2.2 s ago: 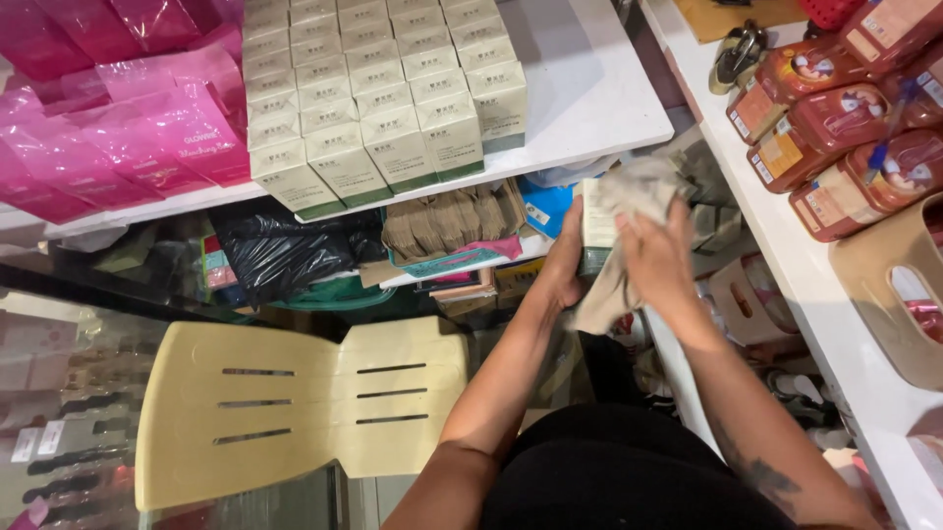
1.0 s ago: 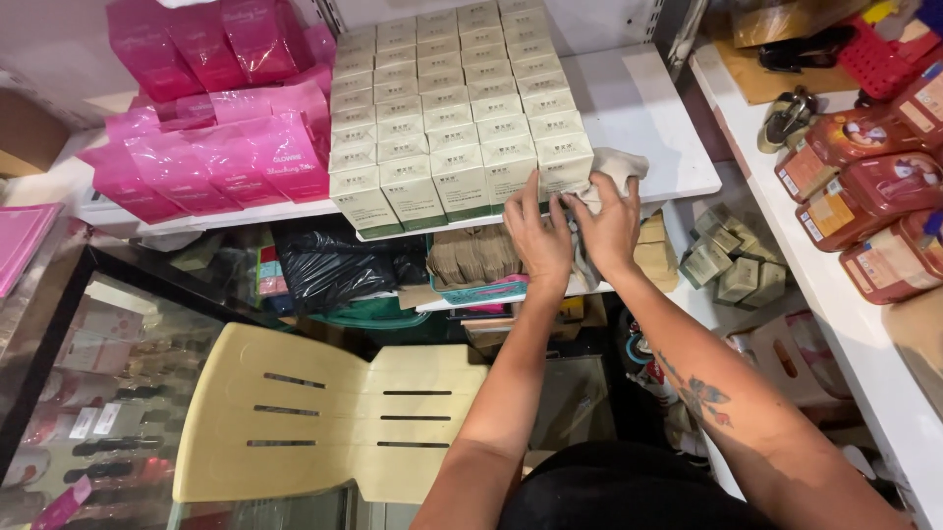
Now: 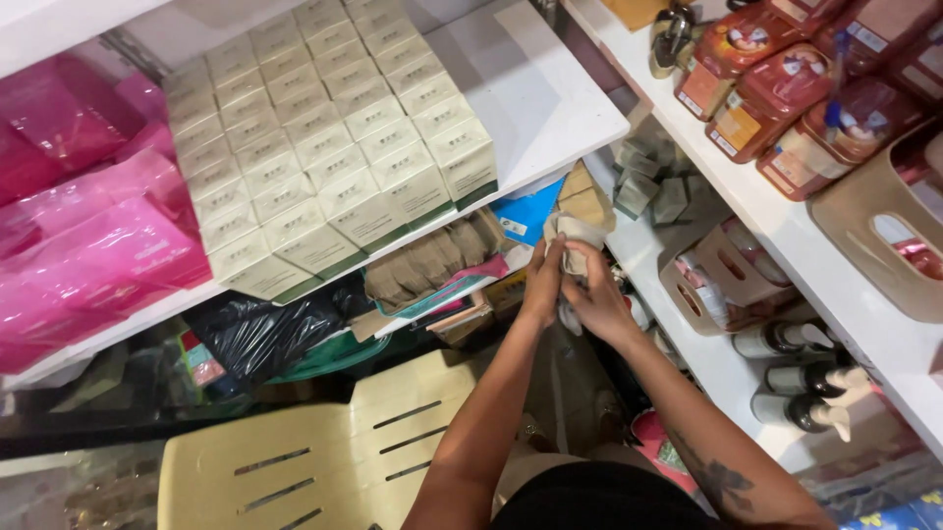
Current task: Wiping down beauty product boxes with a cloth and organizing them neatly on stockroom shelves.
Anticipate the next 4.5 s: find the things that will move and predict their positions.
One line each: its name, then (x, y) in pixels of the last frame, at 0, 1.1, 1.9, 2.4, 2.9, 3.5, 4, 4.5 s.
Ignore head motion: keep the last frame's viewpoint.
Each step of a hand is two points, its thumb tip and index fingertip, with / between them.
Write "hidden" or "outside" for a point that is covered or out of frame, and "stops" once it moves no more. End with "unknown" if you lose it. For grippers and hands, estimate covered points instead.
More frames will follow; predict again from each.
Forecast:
beige cleaning cloth: (575, 243) (619, 233) (619, 232) (583, 211) (540, 220) (528, 237) (643, 232) (663, 229)
cream and green product box: (670, 199) (670, 199) (656, 209) (635, 216) (559, 144) (521, 135) (544, 134) (538, 119)
cream and green product box: hidden (683, 197) (679, 207) (656, 199) (587, 98) (531, 89) (585, 113) (585, 113)
left hand: (556, 239)/(561, 230) (607, 240)/(619, 220) (607, 242)/(619, 222) (585, 222)/(593, 191) (515, 219)/(515, 184) (500, 235)/(499, 200) (637, 192)/(614, 165) (570, 136)/(489, 111)
right hand: (564, 277)/(569, 241) (643, 225)/(683, 195) (646, 224)/(685, 194) (623, 240)/(663, 193) (572, 155)/(606, 59) (535, 142)/(553, 29) (668, 197)/(627, 190) (702, 207)/(658, 200)

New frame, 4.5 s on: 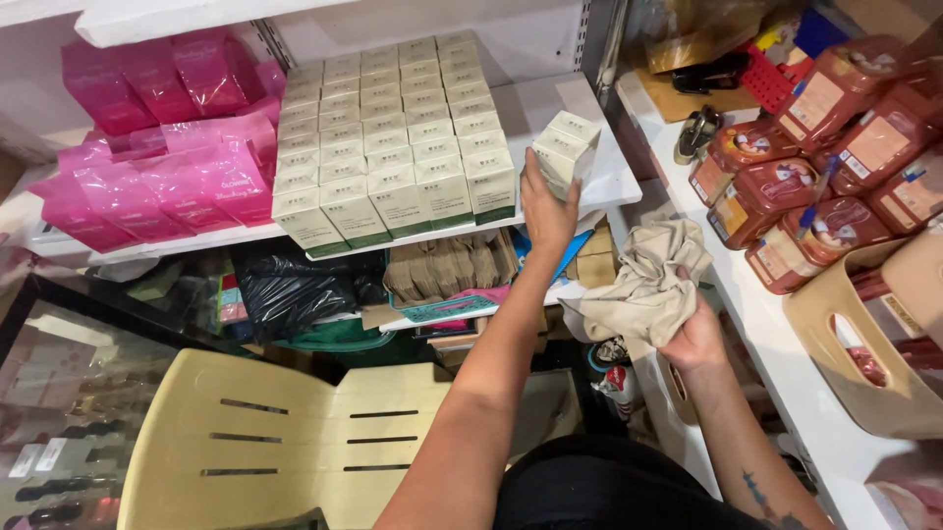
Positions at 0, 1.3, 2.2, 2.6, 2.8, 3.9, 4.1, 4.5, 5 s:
beige cleaning cloth: (648, 283) (607, 270) (594, 283) (648, 235) (677, 243) (619, 276) (587, 287) (636, 252) (636, 262)
cream and green product box: (557, 162) (586, 292) (572, 318) (600, 292) (584, 280) (589, 292) (592, 285) (594, 281) (601, 281)
left hand: (583, 184)/(522, 149) (570, 260)/(610, 271) (574, 275)/(593, 281) (585, 276)/(594, 267) (571, 277)/(582, 274) (565, 272)/(601, 283) (565, 274)/(593, 284) (612, 318)/(587, 262) (614, 314)/(596, 264)
right hand: (684, 269)/(650, 257) (601, 303)/(592, 266) (586, 311)/(581, 276) (649, 249)/(648, 228) (699, 222)/(694, 216) (601, 296)/(599, 266) (574, 316)/(570, 288) (628, 260)/(629, 244) (629, 238)/(627, 234)

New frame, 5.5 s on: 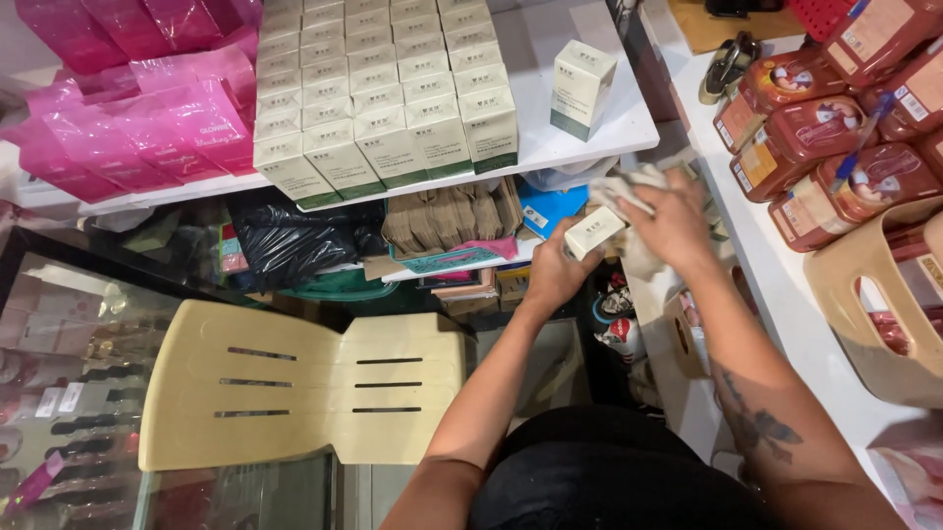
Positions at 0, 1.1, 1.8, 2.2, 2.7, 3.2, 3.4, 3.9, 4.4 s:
beige cleaning cloth: (634, 206) (619, 228) (612, 210) (559, 175) (478, 135) (517, 112) (641, 94) (687, 187) (687, 185)
cream and green product box: (594, 234) (584, 213) (573, 199) (514, 154) (426, 78) (408, 80) (421, 108) stops
cream and green product box: (582, 88) (582, 88) (582, 88) (582, 88) (582, 88) (582, 88) (582, 88) (585, 90) (610, 143)
left hand: (603, 252)/(586, 221) (569, 207)/(566, 194) (544, 193)/(549, 187) (515, 181)/(469, 165) (411, 79)/(385, 78) (421, 81)/(377, 52) (556, 124)/(539, 79) (587, 118)/(551, 64) (604, 152)/(584, 150)
right hand: (618, 208)/(624, 190) (623, 200)/(631, 178) (615, 150)/(617, 167) (547, 163)/(553, 160) (451, 144)/(467, 119) (493, 118)/(507, 103) (600, 105)/(615, 90) (668, 173)/(692, 159) (710, 163)/(709, 140)

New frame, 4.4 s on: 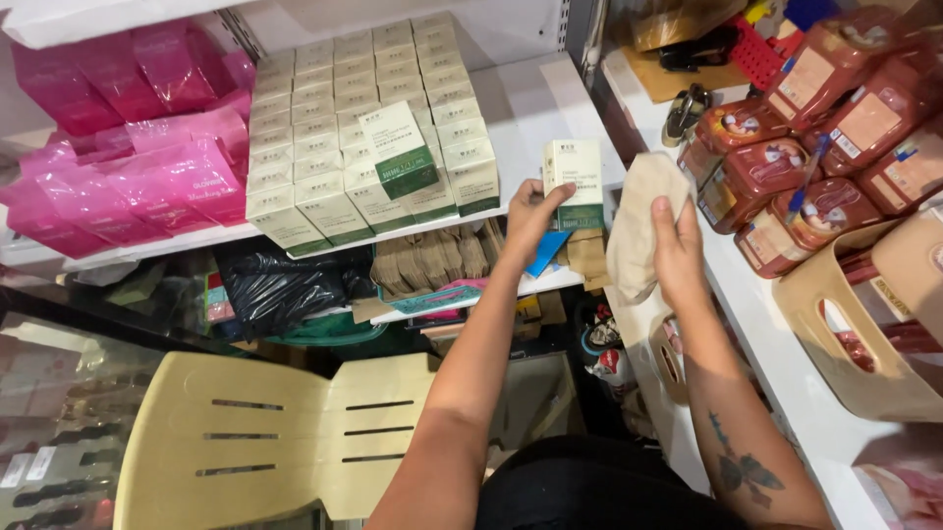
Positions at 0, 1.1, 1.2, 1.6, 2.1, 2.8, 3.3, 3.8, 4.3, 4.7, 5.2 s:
beige cleaning cloth: (642, 221) (580, 250) (554, 270) (612, 252) (562, 274) (565, 261) (640, 252) (559, 266) (611, 221) (571, 257) (545, 286)
cream and green product box: (575, 184) (565, 281) (568, 282) (581, 285) (563, 310) (562, 303) (571, 286) (556, 285) (570, 282) (564, 300) (565, 259)
left hand: (569, 192)/(552, 190) (539, 261)/(577, 269) (540, 262)/(577, 267) (550, 276)/(585, 283) (559, 274)/(580, 281) (558, 272)/(578, 279) (562, 278)/(579, 280) (537, 259)/(575, 267) (544, 255)/(587, 272) (549, 264)/(576, 276) (539, 263)/(562, 266)
right hand: (660, 201)/(660, 181) (582, 264)/(585, 268) (542, 305)/(544, 283) (601, 234)/(611, 221) (560, 301)/(554, 273) (567, 281)/(557, 250) (638, 212)/(642, 205) (535, 299)/(544, 268) (605, 221)/(613, 205) (566, 283)/(552, 260) (553, 312)/(532, 281)

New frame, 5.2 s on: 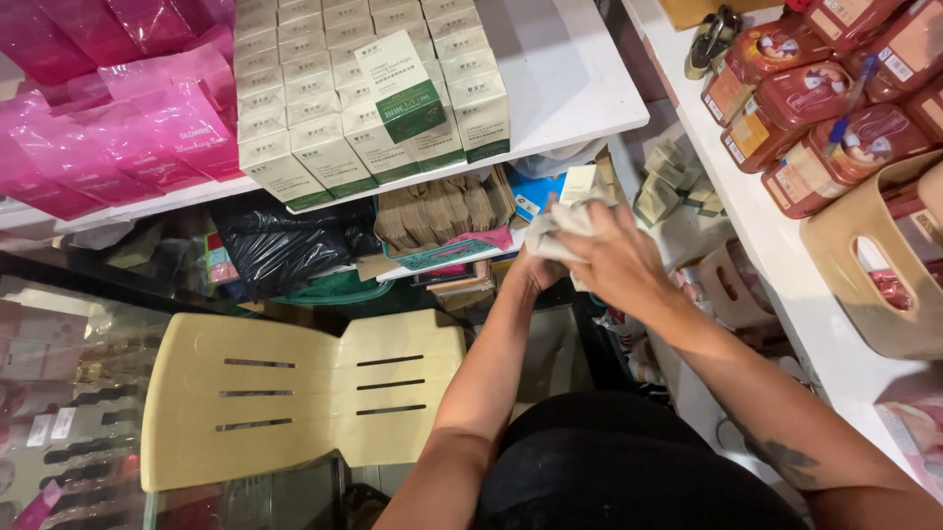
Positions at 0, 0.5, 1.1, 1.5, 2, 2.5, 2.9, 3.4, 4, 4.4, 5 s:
beige cleaning cloth: (564, 228) (639, 160) (643, 154) (588, 216) (569, 225) (638, 196) (592, 160) (573, 186) (481, 54) (439, 32) (382, 44)
cream and green product box: (401, 85) (401, 85) (401, 85) (401, 85) (401, 85) (401, 85) (401, 85) (401, 85) (401, 85) (315, 55) (298, 67)
cream and green product box: (582, 199) (585, 222) (593, 225) (575, 218) (565, 216) (556, 212) (574, 228) (529, 142) (406, 44) (373, 44) (344, 64)
left hand: (554, 204)/(578, 206) (571, 200)/(590, 207) (569, 196)/(581, 200) (556, 197)/(562, 197) (556, 209)/(578, 214) (535, 191)/(543, 196) (548, 188)/(548, 187) (501, 128)/(478, 117) (404, 42)/(380, 34) (364, 69)/(315, 51) (332, 68)/(296, 39)
right hand: (574, 256)/(551, 223) (623, 152)/(628, 136) (622, 178)/(629, 162) (584, 248)/(574, 220) (578, 250)/(573, 226) (621, 225)/(623, 204) (580, 197)/(573, 176) (538, 210)/(545, 163) (440, 89)/(463, 41) (412, 78)/(427, 29) (378, 97)/(385, 64)

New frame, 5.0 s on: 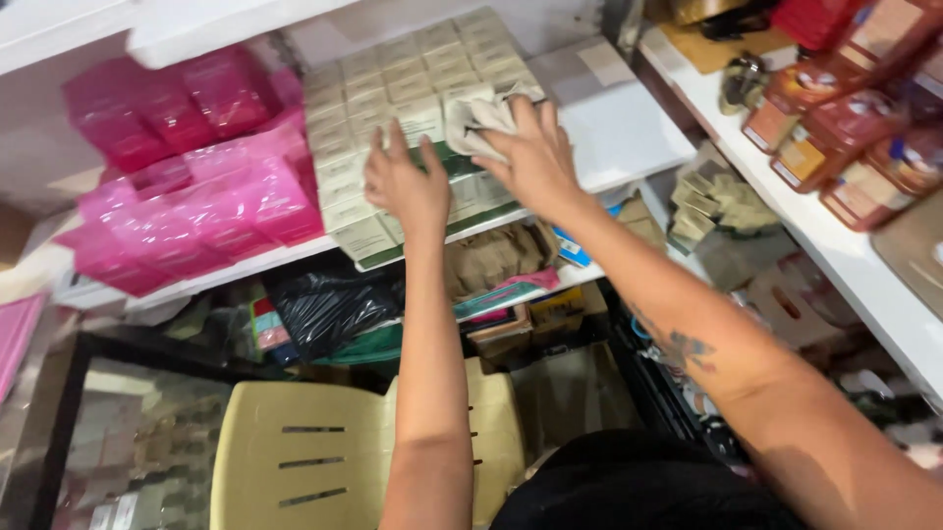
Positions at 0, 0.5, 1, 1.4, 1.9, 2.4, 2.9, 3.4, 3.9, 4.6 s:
beige cleaning cloth: (483, 121) (690, 247) (711, 281) (676, 292) (671, 285) (689, 280) (698, 275) (581, 288) (598, 304) (661, 299)
cream and green product box: (410, 144) (473, 138) (473, 138) (473, 138) (473, 138) (473, 138) (473, 138) (473, 138) (473, 138) hidden
cream and green product box: (460, 140) (541, 125) (541, 125) (541, 125) (541, 125) (541, 125) (541, 125) (541, 125) (541, 125) hidden
pair of cream and green boxes: (721, 230) (721, 230) (721, 230) (721, 230) (694, 228) (713, 254) (740, 231) (631, 134) (621, 143) (621, 143)
left hand: (432, 143)/(401, 121) (632, 259)/(636, 236) (700, 314)/(705, 260) (669, 286)/(678, 269) (674, 279)/(674, 267) (694, 292)/(685, 261) (723, 278)/(699, 220) (646, 211)/(615, 176) (660, 238)/(647, 213) (723, 273)/(723, 244)
right hand: (478, 166)/(483, 137) (668, 266)/(687, 242) (697, 296)/(701, 284) (707, 278)/(733, 254) (681, 247)/(714, 204) (703, 277)/(730, 238) (722, 263)/(750, 202) (630, 157)/(644, 88) (642, 170)/(676, 87) (750, 253)/(811, 246)

